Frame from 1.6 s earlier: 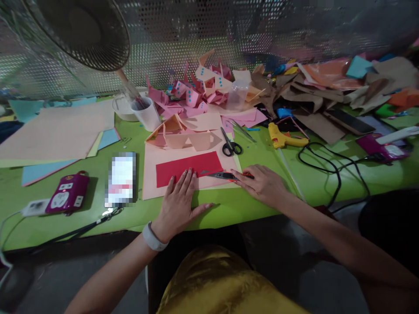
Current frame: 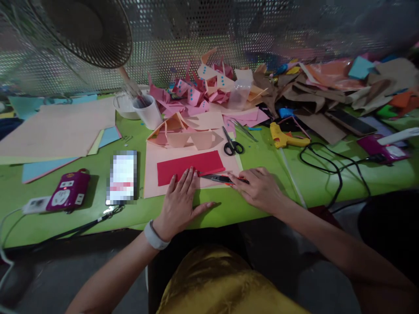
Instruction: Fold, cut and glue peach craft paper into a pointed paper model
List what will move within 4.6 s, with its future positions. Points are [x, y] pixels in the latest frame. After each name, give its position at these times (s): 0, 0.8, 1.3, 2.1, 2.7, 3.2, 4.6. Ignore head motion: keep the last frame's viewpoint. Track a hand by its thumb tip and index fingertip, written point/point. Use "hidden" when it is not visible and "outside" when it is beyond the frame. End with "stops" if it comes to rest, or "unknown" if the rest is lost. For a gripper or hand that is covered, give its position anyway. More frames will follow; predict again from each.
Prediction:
orange and black utility knife: [223, 179] [220, 177] [220, 177] [218, 180] [215, 179] [213, 180] [211, 180]
left hand: [213, 204]/[200, 172] [205, 206]/[194, 175] [205, 206]/[195, 174] [205, 206]/[194, 175] [200, 209]/[187, 176] stops
right hand: [235, 183]/[229, 176] [232, 181]/[226, 175] [232, 181]/[225, 174] [229, 184]/[223, 177] [227, 183]/[221, 176] [225, 184]/[219, 176] [221, 184]/[216, 176]

